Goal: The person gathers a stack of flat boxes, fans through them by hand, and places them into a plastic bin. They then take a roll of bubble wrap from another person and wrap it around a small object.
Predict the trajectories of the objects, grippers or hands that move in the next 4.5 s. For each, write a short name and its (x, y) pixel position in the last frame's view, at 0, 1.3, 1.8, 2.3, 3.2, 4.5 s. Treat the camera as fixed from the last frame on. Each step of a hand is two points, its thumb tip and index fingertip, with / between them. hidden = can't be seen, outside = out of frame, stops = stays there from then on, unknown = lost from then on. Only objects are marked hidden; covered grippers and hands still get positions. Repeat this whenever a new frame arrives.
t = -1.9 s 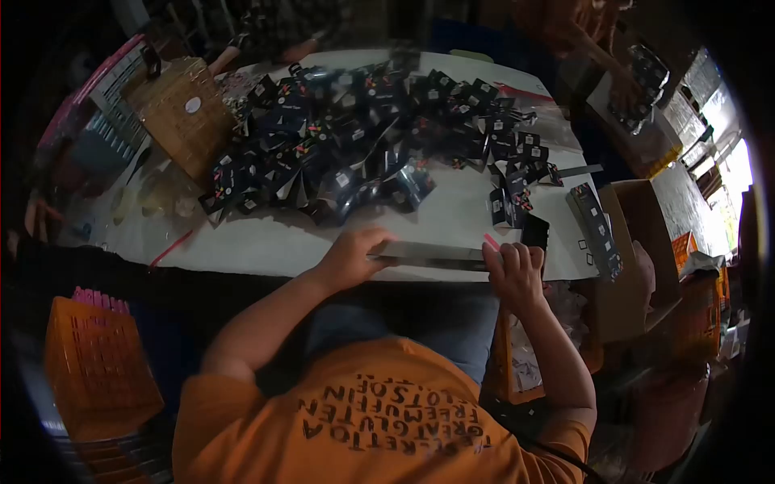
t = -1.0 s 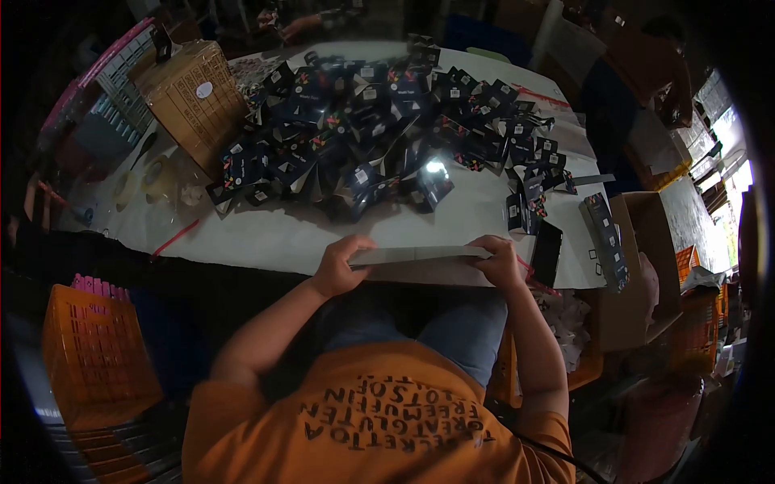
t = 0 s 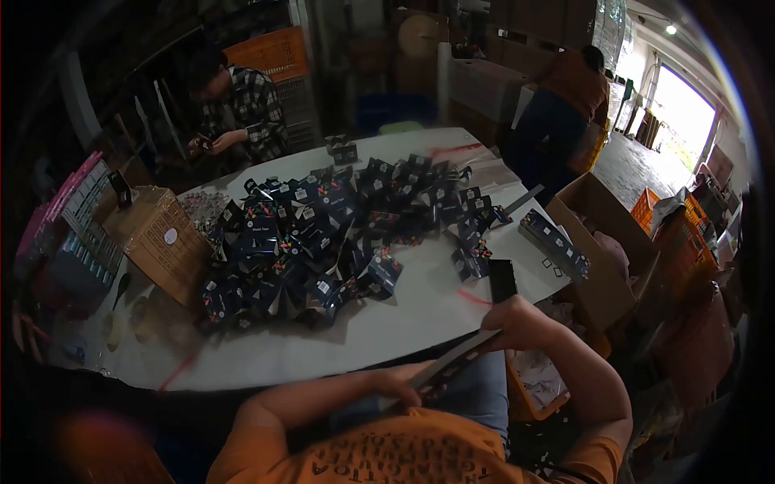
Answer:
stack of flat navy printed boxes: (446, 365) (556, 356) (553, 353) (551, 349) (550, 344) (542, 340)
left hand: (419, 404)/(450, 371) (552, 356)/(558, 363) (541, 358)/(550, 364) (537, 356)/(546, 362) (534, 355)/(541, 361) (531, 356)/(535, 362)
right hand: (487, 352)/(491, 334) (580, 353)/(582, 344) (563, 351)/(564, 332) (567, 344)/(566, 332) (568, 339)/(567, 326) (564, 341)/(562, 332)

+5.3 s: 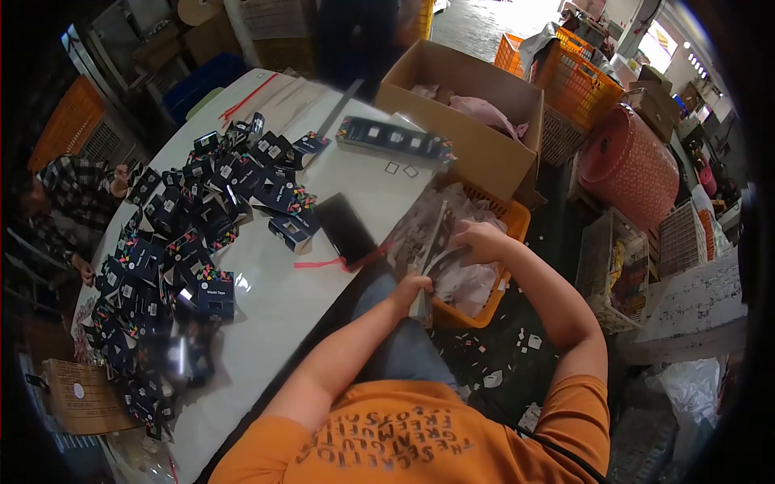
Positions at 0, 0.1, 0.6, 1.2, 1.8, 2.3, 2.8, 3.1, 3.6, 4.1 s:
stack of flat navy printed boxes: (434, 260) (436, 260) (442, 264) (442, 270) (437, 269) (438, 265) (439, 305) (436, 311) (458, 265) (420, 259)
left hand: (430, 285)/(433, 284) (432, 285)/(436, 281) (437, 295)/(446, 272) (438, 294)/(448, 276) (435, 292)/(441, 288) (419, 293)/(449, 282) (412, 328)/(458, 317) (408, 325)/(454, 321) (428, 313)/(461, 281) (418, 259)/(426, 229)
right hand: (462, 266)/(453, 245) (467, 267)/(468, 251) (461, 256)/(470, 244) (466, 245)/(450, 231) (463, 250)/(454, 243) (478, 243)/(486, 229) (482, 270)/(442, 248) (472, 277)/(447, 252) (492, 268)/(506, 216) (456, 369)/(509, 275)

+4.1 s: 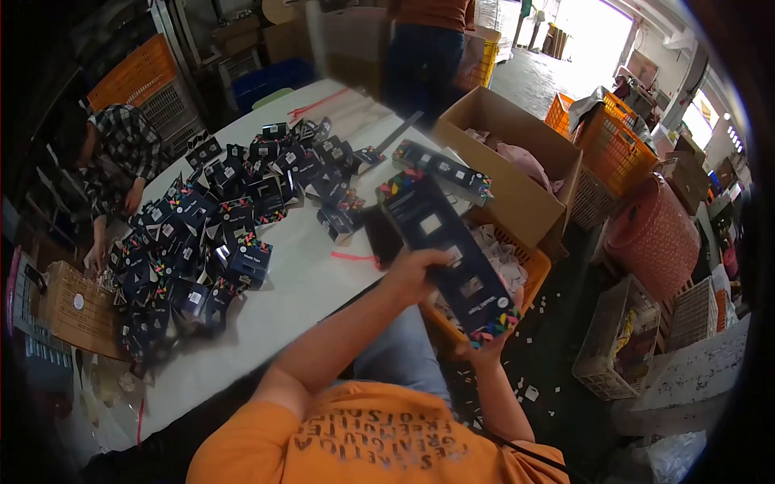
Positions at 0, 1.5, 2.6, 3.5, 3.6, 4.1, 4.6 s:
stack of flat navy printed boxes: (448, 257) (281, 309) (466, 299) stops
left hand: (447, 256)/(457, 235) (259, 331)/(255, 318) (459, 320)/(455, 317) stops
right hand: (460, 360)/(521, 288) (299, 308)/(303, 289) (484, 289)/(497, 252) (477, 288)/(495, 259) (472, 288)/(495, 259) (471, 283)/(501, 254) (477, 283)/(510, 255)

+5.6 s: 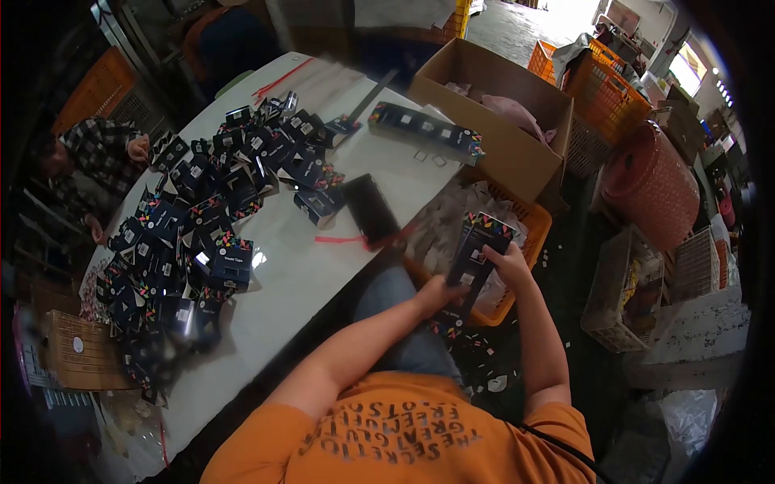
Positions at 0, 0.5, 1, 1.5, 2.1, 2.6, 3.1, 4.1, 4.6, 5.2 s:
stack of flat navy printed boxes: (469, 272) (470, 273) (468, 271) (469, 273) (470, 274) (469, 272) (472, 274) (355, 268) (277, 306) (276, 309)
left hand: (468, 290)/(467, 288) (469, 292)/(468, 287) (469, 289)/(466, 284) (469, 291)/(466, 286) (472, 293)/(469, 289) (470, 291)/(468, 287) (473, 293)/(472, 285) (320, 295)/(316, 277) (258, 332)/(255, 318) (259, 330)/(259, 315)
right hand: (483, 249)/(481, 242) (477, 254)/(492, 230) (474, 249)/(499, 218) (475, 253)/(489, 234) (483, 249)/(495, 238) (477, 255)/(487, 239) (482, 254)/(494, 242) (397, 266)/(401, 242) (308, 295)/(291, 271) (305, 299)/(295, 286)

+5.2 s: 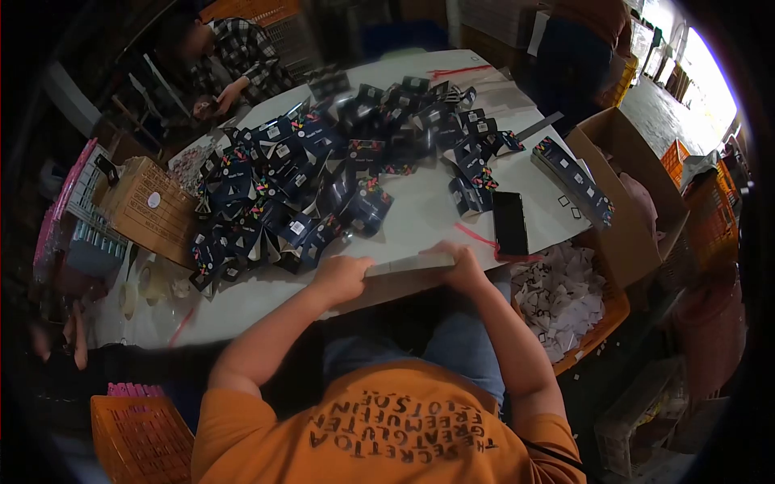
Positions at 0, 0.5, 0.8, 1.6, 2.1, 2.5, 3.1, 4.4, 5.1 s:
stack of flat navy printed boxes: (395, 267) (403, 267) (412, 269) (565, 335) (544, 334) (539, 334) stops
left hand: (367, 278)/(373, 265) (408, 275)/(427, 236) (424, 278)/(442, 243) (582, 318)/(581, 315) (560, 317)/(561, 312) (555, 321)/(556, 316) (554, 321)/(557, 316) (553, 322)/(560, 301) (551, 328)/(561, 309)
right hand: (427, 272)/(426, 256) (430, 271)/(431, 257) (440, 274)/(443, 256) (605, 312)/(607, 297) (583, 305)/(582, 297) (575, 310)/(577, 297) (576, 309)/(572, 309) (576, 317)/(575, 302) (574, 321)/(575, 308)

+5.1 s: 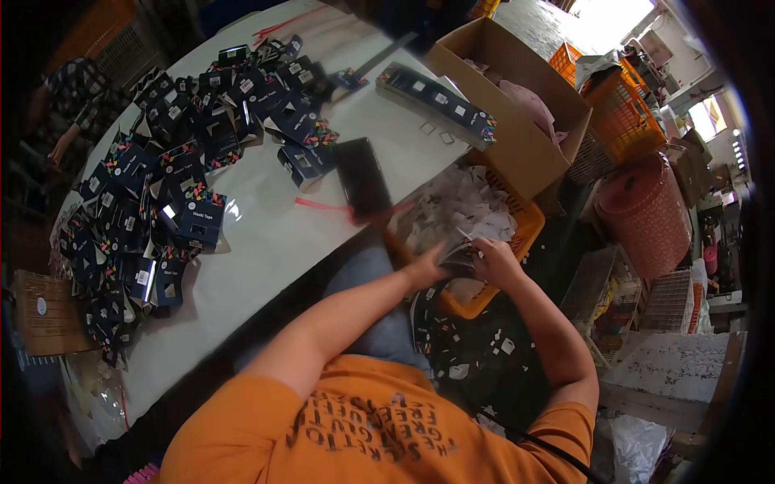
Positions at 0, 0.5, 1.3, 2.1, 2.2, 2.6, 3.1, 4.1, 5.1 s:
right hand: (476, 262)/(473, 247) (477, 270)/(478, 257) (477, 246)/(476, 242) (477, 256)/(473, 237) (476, 254)/(472, 236) (476, 255)/(477, 246) (479, 266)/(478, 255) (476, 266)/(473, 254) (481, 245)/(483, 237)

